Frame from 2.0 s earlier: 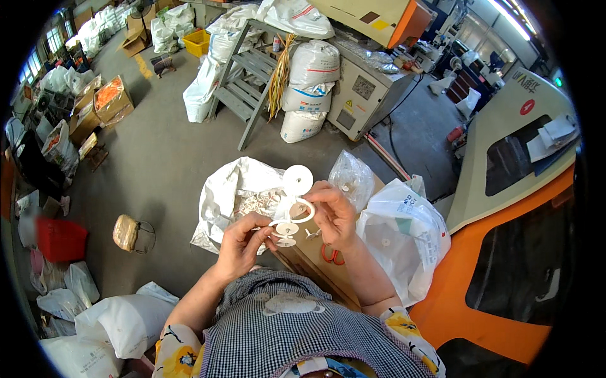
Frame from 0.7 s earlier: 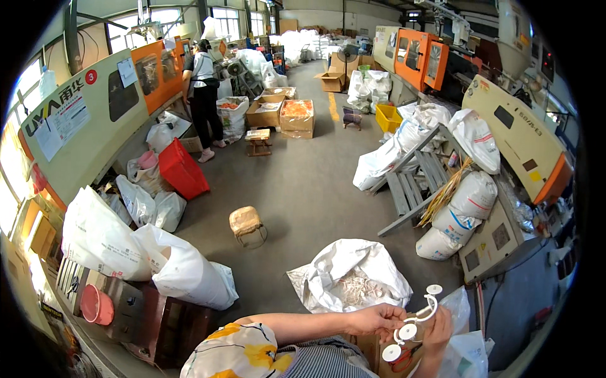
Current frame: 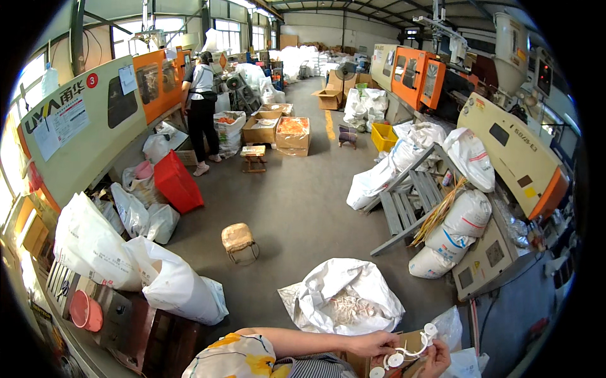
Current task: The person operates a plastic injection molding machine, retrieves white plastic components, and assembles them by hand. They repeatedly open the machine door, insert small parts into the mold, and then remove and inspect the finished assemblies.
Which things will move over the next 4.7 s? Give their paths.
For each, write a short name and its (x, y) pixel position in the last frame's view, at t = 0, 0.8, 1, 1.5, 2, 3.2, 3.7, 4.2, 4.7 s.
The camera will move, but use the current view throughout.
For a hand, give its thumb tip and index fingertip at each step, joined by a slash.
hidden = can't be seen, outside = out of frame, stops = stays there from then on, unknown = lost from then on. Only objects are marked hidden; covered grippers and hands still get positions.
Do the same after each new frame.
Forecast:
white plastic runner with discs: (409, 353) (415, 357) (412, 355) (418, 357) (417, 343) hidden (424, 331) (411, 327) (409, 332)
white plastic disc with pin: (396, 359) (403, 362) (404, 362) (409, 364) (396, 359) hidden hidden (410, 352) (418, 354)
left hand: (395, 353)/(392, 353) (393, 357)/(403, 351) (399, 351)/(404, 346) (410, 359)/(405, 361) (410, 342)/(408, 338) (399, 355)/(404, 350) (404, 347)/(403, 344) (409, 333)/(405, 333) (408, 336)/(405, 340)
right hand: (429, 349)/(432, 342) (427, 374)/(430, 366) outside (426, 366)/(427, 363) (411, 363)/(414, 358) (424, 352)/(422, 348) (417, 351)/(410, 348) (429, 355)/(427, 350) (413, 357)/(421, 349)

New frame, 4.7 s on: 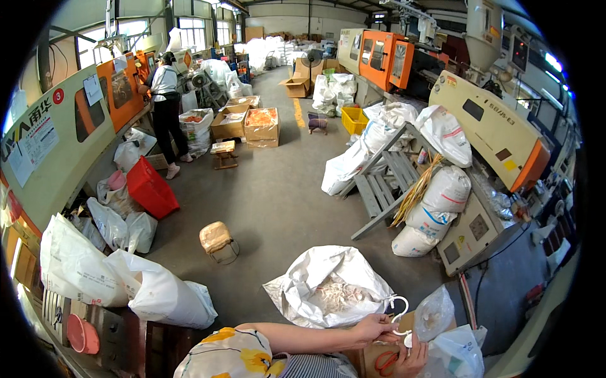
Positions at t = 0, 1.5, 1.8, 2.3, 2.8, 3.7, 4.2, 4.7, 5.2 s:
white plastic runner with discs: (397, 318) (413, 346) (384, 335) (403, 359) (371, 369) hidden hidden hidden hidden
white plastic disc with pin: (409, 340) hidden outside (431, 375) stops
left hand: (397, 323)/(394, 327) (398, 348)/(403, 344) (378, 333)/(379, 335) (391, 361)/(391, 362) (370, 350)/(379, 354) outside unknown
right hand: (405, 345)/(411, 336) (419, 353)/(414, 349) outside outside outside unknown

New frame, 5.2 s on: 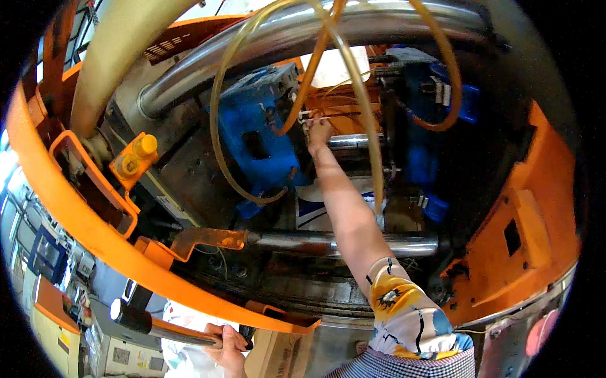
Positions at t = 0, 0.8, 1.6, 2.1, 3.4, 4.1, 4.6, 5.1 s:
white plastic runner with discs: (307, 123) (323, 262) outside outside outside outside outside outside
orange sliding machine door with window: (128, 265) (132, 239) (168, 277) stops
left hand: (224, 325)/(225, 336) (229, 322)/(226, 322) outside outside outside outside outside outside
right hand: (316, 114)/(310, 117) (353, 245)/(347, 244) (252, 368)/(243, 368) outside outside outside outside outside

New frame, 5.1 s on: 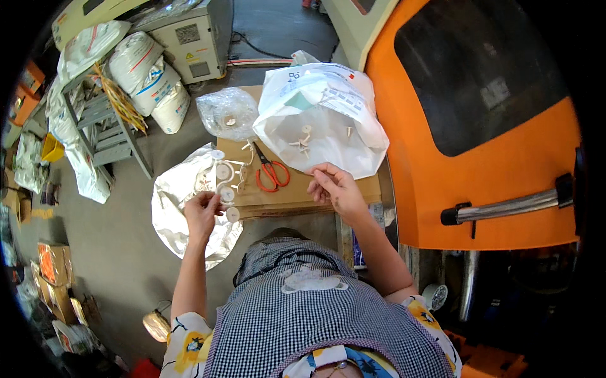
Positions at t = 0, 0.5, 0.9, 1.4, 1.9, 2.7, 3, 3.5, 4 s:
white plastic runner with discs: (226, 183) (247, 165) (281, 178) hidden hidden hidden hidden hidden hidden
handful of small metal inserts: hidden hidden hidden hidden hidden (433, 294) (436, 288) (447, 287) (457, 267)
left hand: (217, 195)/(219, 198) (255, 178)/(250, 178) (374, 270)/(391, 232) (376, 329)/(396, 332) (417, 296)/(419, 292) (438, 279)/(431, 283) (440, 279)/(432, 286) (452, 276)/(450, 284) (461, 264)/(461, 264)
right hand: (317, 172)/(307, 174) (333, 164)/(321, 166) (342, 187)/(331, 173) (417, 268)/(417, 261) (424, 293)/(430, 288) (431, 297)/(433, 293) (437, 295)/(440, 293) (449, 295)/(452, 291) (485, 266)/(487, 262)

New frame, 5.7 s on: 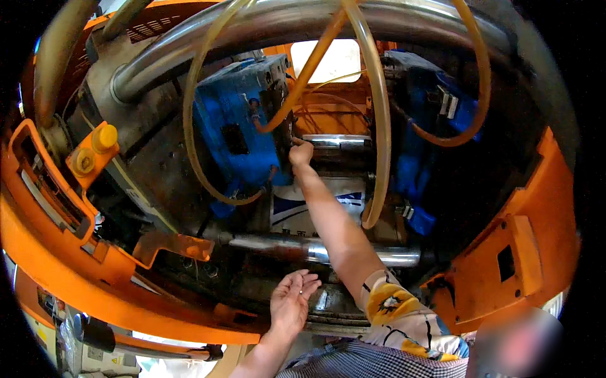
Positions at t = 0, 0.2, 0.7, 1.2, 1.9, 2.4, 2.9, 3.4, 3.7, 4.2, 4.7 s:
handful of small metal inserts: (300, 290) (295, 284) (291, 286) (293, 287) (292, 289) (293, 289) (292, 289) (292, 285) (290, 273) (293, 288) (295, 286)
left hand: (296, 275)/(306, 272) (285, 270)/(297, 274) (277, 270)/(292, 282) (282, 271)/(287, 270) (285, 273)/(294, 275) (286, 273)/(296, 275) (285, 273)/(295, 275) (286, 273)/(294, 268) (282, 272)/(287, 270) (278, 270)/(289, 266) (287, 273)/(300, 273)
right hand: (296, 146)/(293, 140) (296, 151)/(290, 147) (295, 276)/(292, 271) (291, 198)/(294, 197) (293, 128)/(293, 125) (293, 127)/(296, 123) (293, 128)/(299, 121) (291, 139)/(296, 123) (289, 251)/(283, 245) (286, 226)/(285, 226) (290, 112)/(292, 104)

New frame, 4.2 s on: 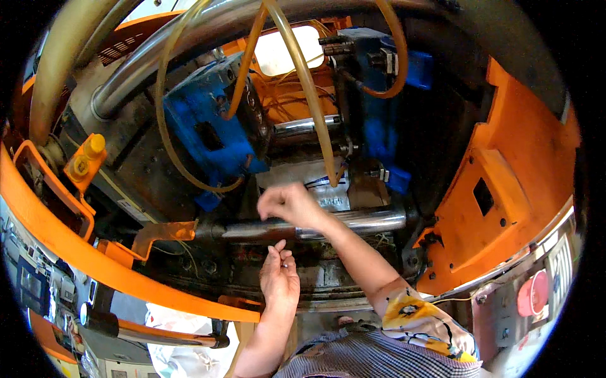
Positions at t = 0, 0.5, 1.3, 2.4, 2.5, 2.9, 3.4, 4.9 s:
orange sliding machine door with window: (104, 277) (104, 277) (104, 277) (104, 277) (104, 277) (104, 277) (104, 277) (213, 301)
left hand: (267, 249)/(278, 244) (276, 250)/(289, 248) (278, 250)/(288, 248) (266, 266)/(292, 271) (274, 273)/(298, 285) (277, 283)/(298, 292) (279, 281)/(298, 291) (351, 335)/(347, 339)
right hand: (267, 205)/(266, 205) (258, 104)/(259, 96) (253, 108)/(253, 103) (266, 123)/(265, 120) (259, 101)/(260, 99) (243, 87)/(248, 88) (247, 87)/(249, 88) (356, 350)/(367, 348)

